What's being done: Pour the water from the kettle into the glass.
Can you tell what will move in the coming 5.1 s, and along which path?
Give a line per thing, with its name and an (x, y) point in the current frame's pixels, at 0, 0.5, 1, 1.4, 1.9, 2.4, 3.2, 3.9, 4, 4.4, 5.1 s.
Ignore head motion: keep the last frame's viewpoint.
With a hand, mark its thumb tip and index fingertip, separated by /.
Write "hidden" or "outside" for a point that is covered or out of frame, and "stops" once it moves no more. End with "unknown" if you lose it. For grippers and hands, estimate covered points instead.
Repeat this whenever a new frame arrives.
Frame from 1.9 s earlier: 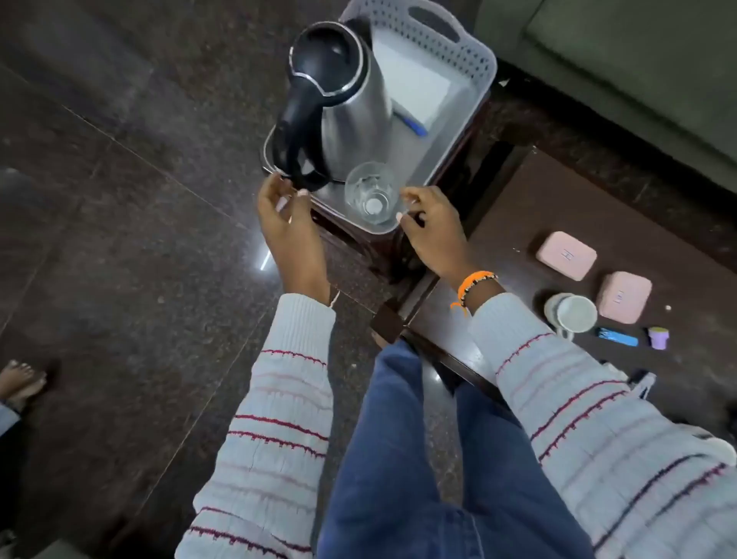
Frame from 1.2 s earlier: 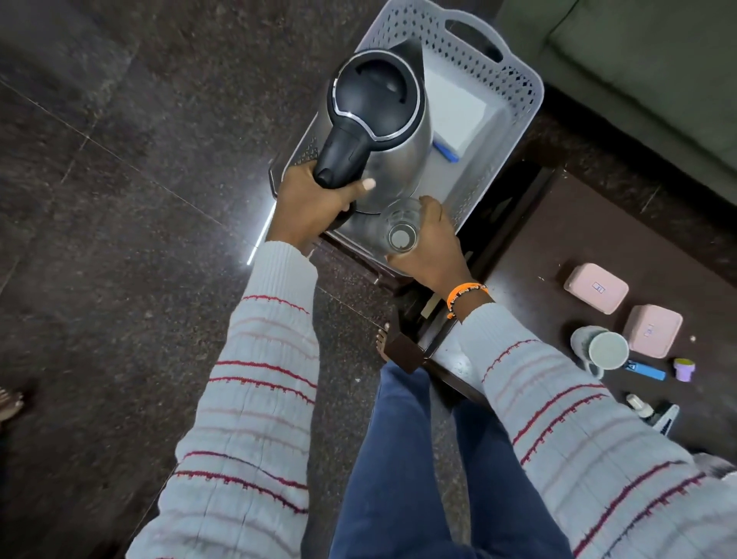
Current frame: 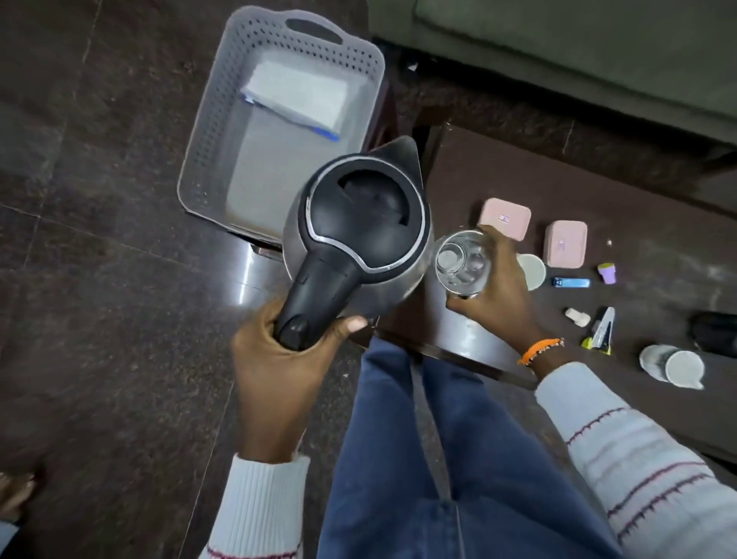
steel kettle with black handle: (358, 236) (426, 315) (439, 330) (459, 328) (456, 326) (465, 320) (470, 310) (470, 313) stops
clear drinking glass: (463, 263) (453, 274) (447, 274) (450, 274) stops
left hand: (363, 316)/(331, 306) (425, 362)/(377, 367) (442, 372)/(403, 393) (438, 349)/(423, 378) (439, 334)/(421, 363) (443, 321)/(425, 356) (447, 308)/(420, 343) (452, 296)/(416, 330) (455, 297)/(416, 329) (451, 310)/(422, 326) (461, 304)/(435, 321)
right hand: (447, 297)/(474, 229) (447, 303)/(456, 252) (448, 303)/(457, 250) (469, 305)/(471, 261) (478, 304)/(473, 259) stops

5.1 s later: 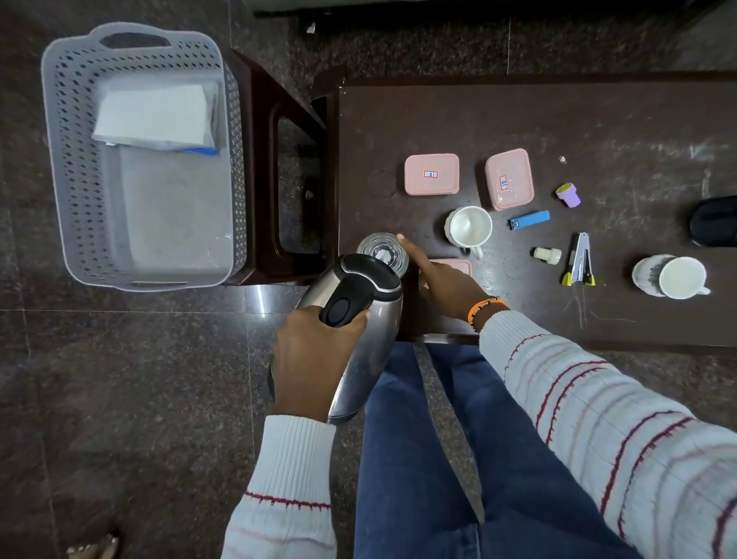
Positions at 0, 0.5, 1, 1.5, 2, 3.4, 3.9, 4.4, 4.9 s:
left hand: (366, 305)/(345, 332) (365, 307)/(345, 336) (365, 306)/(345, 340) (366, 303)/(347, 328) (366, 301)/(344, 330) (369, 298)/(344, 313) (371, 295)/(345, 310) (373, 290)/(345, 302) (374, 288)/(345, 301)
right hand: (424, 283)/(405, 233) (414, 268)/(400, 231) (407, 260)/(399, 230) (404, 263)/(397, 231) (403, 262)/(397, 231) (404, 268)/(397, 233) stops

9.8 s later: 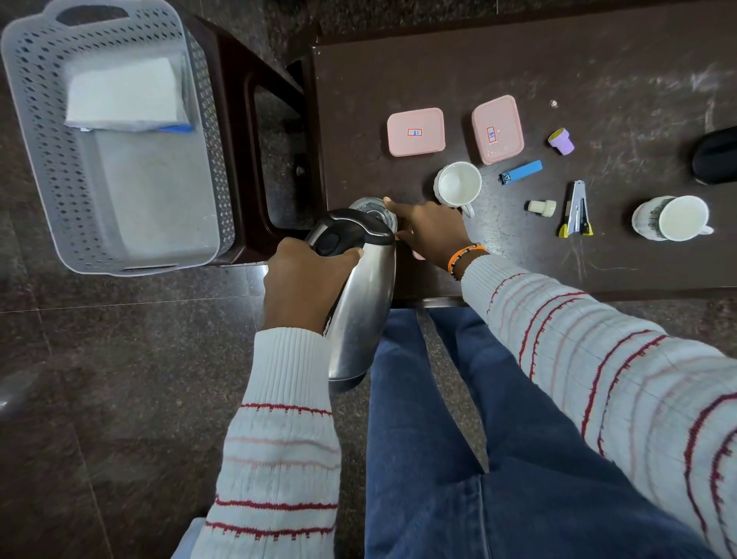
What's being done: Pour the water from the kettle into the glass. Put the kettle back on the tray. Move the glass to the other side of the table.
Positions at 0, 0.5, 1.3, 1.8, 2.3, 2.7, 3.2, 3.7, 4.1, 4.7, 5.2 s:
steel kettle with black handle: (346, 292) (346, 293) (344, 295) (347, 302) (332, 302) (247, 273) (64, 152) (131, 156) (141, 161) (118, 194) (118, 194)
left hand: (361, 244)/(329, 259) (360, 247)/(328, 263) (353, 260)/(332, 275) (339, 330)/(325, 339) (305, 367)/(292, 356) (169, 395)/(134, 413) outside (29, 221)/(10, 229) (78, 251)/(33, 247) (277, 274)/(261, 238) (353, 261)/(343, 227)
right hand: (394, 228)/(385, 197) (394, 228)/(385, 197) (393, 228)/(384, 197) (395, 231)/(385, 196) (394, 233)/(385, 199) (319, 244)/(318, 235) (192, 219)/(203, 215) (208, 226)/(205, 199) (207, 228)/(203, 200) (354, 261)/(340, 202) (390, 244)/(363, 193)

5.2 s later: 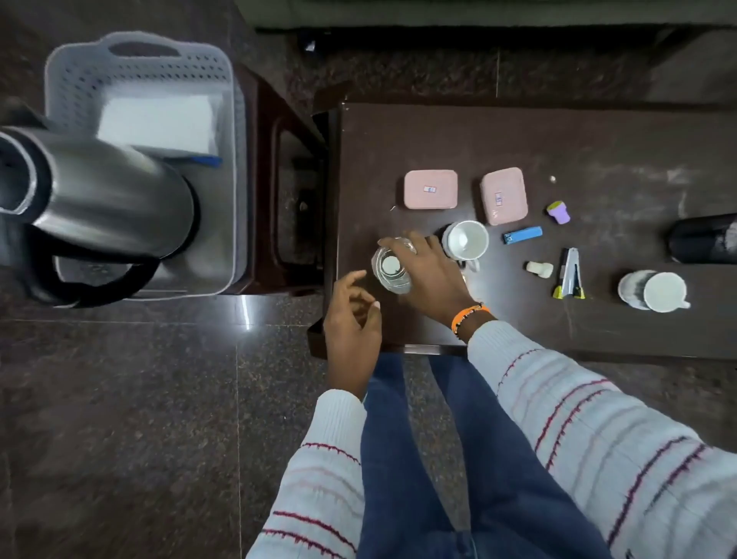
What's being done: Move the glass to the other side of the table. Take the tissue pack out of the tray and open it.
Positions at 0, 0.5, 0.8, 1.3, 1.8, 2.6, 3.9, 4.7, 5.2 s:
clear drinking glass: (395, 265) (564, 201) (598, 155) (566, 169) (563, 174) stops
clear tissue pack with blue zip: (161, 127) (161, 127) (161, 127) (161, 127) (161, 127) (161, 127) (365, 224) (534, 258) (561, 241)
left hand: (373, 304)/(368, 272) (515, 253)/(520, 219) (548, 245)/(554, 215) (545, 236)/(541, 208) (529, 231)/(532, 203) (193, 251)/(186, 232) (359, 223)/(361, 232) (532, 272)/(544, 274) (563, 253)/(573, 251)
right hand: (405, 290)/(384, 239) (551, 233)/(582, 163) (589, 184)/(630, 119) (561, 195)/(591, 138) (551, 198)/(590, 143) (210, 184)/(195, 167) (399, 274)/(389, 250) (618, 266)/(618, 250) (672, 235)/(671, 219)

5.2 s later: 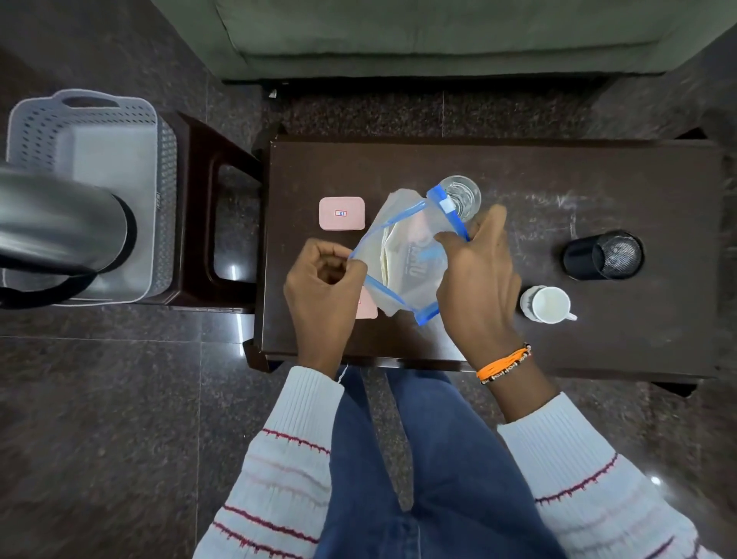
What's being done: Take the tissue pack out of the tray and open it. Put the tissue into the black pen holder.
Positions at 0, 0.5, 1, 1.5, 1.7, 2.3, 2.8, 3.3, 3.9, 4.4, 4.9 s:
clear tissue pack with blue zip: (408, 254) (415, 273) (421, 283) (412, 275) (408, 277) (385, 288) (379, 288) (398, 259) (428, 303) (415, 300) (436, 320)
white tissue: hidden hidden hidden hidden hidden (385, 296) (428, 293) (463, 316) (467, 282) (474, 278) (480, 291)
left hand: (359, 258)/(356, 255) (395, 295)/(392, 300) (378, 288)/(376, 292) (385, 299)/(384, 301) (382, 304)/(382, 308) (357, 302)/(351, 295) (352, 285)/(384, 283) (400, 258)/(416, 265) (446, 279)/(448, 280) (441, 282)/(456, 287) (455, 260)/(466, 289)
right hand: (455, 245)/(456, 232) (392, 292)/(381, 277) (410, 300)/(393, 292) (386, 294)/(382, 286) (377, 302)/(371, 282) (385, 302)/(371, 294) (430, 296)/(432, 251) (460, 276)/(460, 282) (477, 261)/(493, 241) (475, 266)/(488, 235) (473, 271)/(499, 243)

